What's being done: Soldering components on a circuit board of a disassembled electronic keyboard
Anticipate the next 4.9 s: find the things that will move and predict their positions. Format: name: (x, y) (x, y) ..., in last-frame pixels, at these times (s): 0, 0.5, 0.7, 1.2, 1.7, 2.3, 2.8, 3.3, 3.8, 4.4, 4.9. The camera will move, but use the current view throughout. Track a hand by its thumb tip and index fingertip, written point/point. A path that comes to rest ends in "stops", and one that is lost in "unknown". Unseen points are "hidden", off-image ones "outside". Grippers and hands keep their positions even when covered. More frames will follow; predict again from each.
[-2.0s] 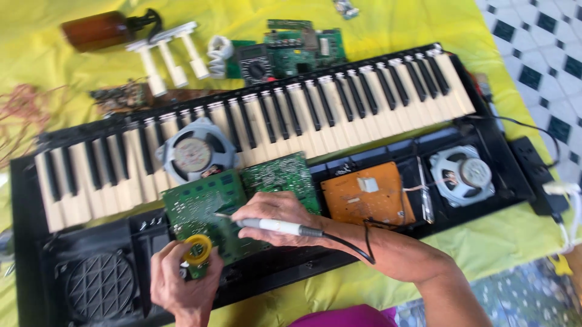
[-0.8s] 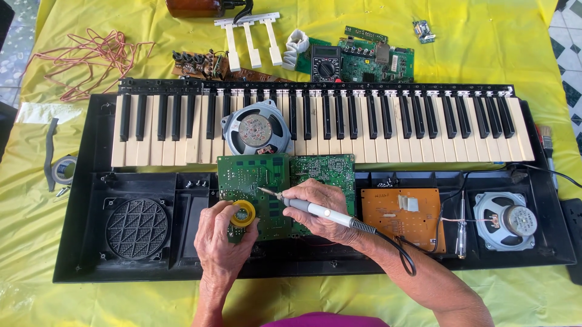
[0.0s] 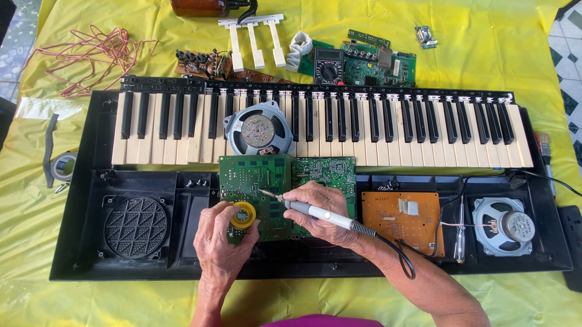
white and grey soldering iron: (319, 213) (320, 213) (320, 214) (319, 214) (330, 206) (327, 206) (326, 206) (327, 208) (324, 209) (334, 206) (335, 198)
yellow solder spool: (243, 214) (242, 215) (242, 216) (242, 216) (242, 218) (251, 212) (252, 211) (251, 215) (250, 216) (71, 241) (246, 190)
left hand: (254, 217)/(238, 209) (253, 216)/(238, 208) (252, 217)/(238, 208) (251, 218)/(237, 209) (254, 218)/(238, 212) (263, 214)/(247, 206) (264, 212)/(248, 205) (261, 215)/(247, 208) (260, 217)/(246, 209) (56, 247)/(61, 234) (255, 195)/(245, 176)
right hand: (284, 215)/(285, 197) (284, 215)/(285, 198) (283, 216)/(286, 198) (284, 216)/(285, 199) (292, 206)/(296, 190) (291, 208)/(294, 191) (290, 208)/(293, 191) (291, 208)/(294, 194) (289, 211)/(292, 196) (296, 204)/(300, 191) (299, 190)/(303, 179)

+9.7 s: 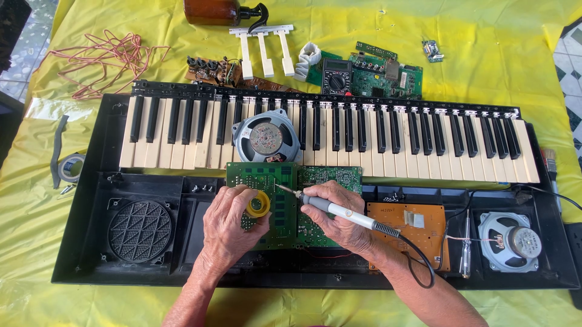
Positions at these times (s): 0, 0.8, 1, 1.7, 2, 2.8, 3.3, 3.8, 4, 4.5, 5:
white and grey soldering iron: (338, 210) (338, 210) (338, 210) (338, 211) (338, 211) (338, 212) (337, 211) (337, 211) (338, 212) (344, 211) (340, 222)
yellow solder spool: (257, 203) (257, 204) (257, 204) (257, 205) (256, 205) (256, 206) (256, 207) (257, 208) (256, 209) (261, 209) (265, 213)
left hand: (266, 208)/(257, 192) (266, 208)/(257, 192) (266, 208)/(257, 192) (265, 209)/(256, 193) (266, 209)/(256, 194) (267, 209)/(256, 194) (266, 210)/(256, 196) (266, 211)/(256, 196) (268, 211)/(257, 197) (267, 214)/(261, 202) (272, 218)/(266, 208)
right hand: (303, 202)/(306, 191) (303, 203)/(307, 191) (303, 203)/(305, 191) (303, 204)/(305, 193) (302, 205)/(306, 193) (303, 204)/(306, 193) (303, 204)/(305, 194) (301, 205)/(305, 194) (300, 206)/(304, 195) (306, 205)/(311, 193) (305, 212)/(307, 203)

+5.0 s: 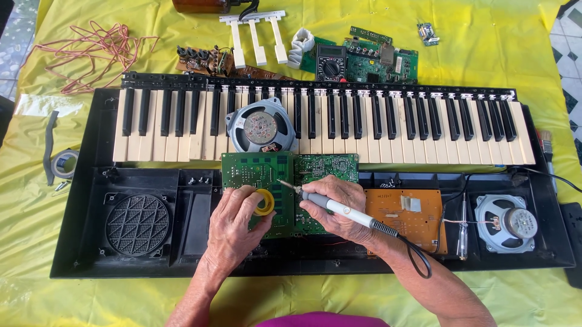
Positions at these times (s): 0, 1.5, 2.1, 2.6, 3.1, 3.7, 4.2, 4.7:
white and grey soldering iron: (337, 207) (342, 203) (343, 203) (338, 201) (324, 200) (322, 206) stops
yellow solder spool: (262, 202) (264, 201) (263, 202) (245, 198) (245, 201) stops
left hand: (270, 207)/(262, 197) (274, 207)/(265, 195) (273, 206)/(264, 196) (257, 200)/(241, 189) (257, 204)/(241, 191) stops
right hand: (302, 199)/(304, 189) (307, 195)/(309, 186) (306, 196)/(309, 187) (302, 192)/(304, 182) (287, 195)/(290, 183) (285, 206)/(289, 188) stops

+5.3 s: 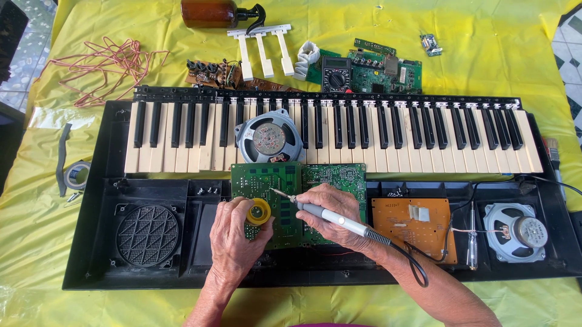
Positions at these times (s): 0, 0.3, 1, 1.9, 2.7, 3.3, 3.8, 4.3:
yellow solder spool: (257, 212) (257, 211) (257, 210) (255, 210) (246, 208) (246, 208) (245, 209) (241, 208)
left hand: (269, 214)/(252, 203) (269, 213)/(251, 202) (270, 213)/(251, 202) (269, 213)/(250, 202) (259, 209)/(238, 200) (260, 209)/(239, 200) (258, 209)/(239, 201) (254, 208)/(235, 200)
right hand: (296, 216)/(299, 199) (296, 215)/(300, 199) (296, 213)/(300, 197) (297, 209)/(299, 192) (294, 210)/(294, 193) stops

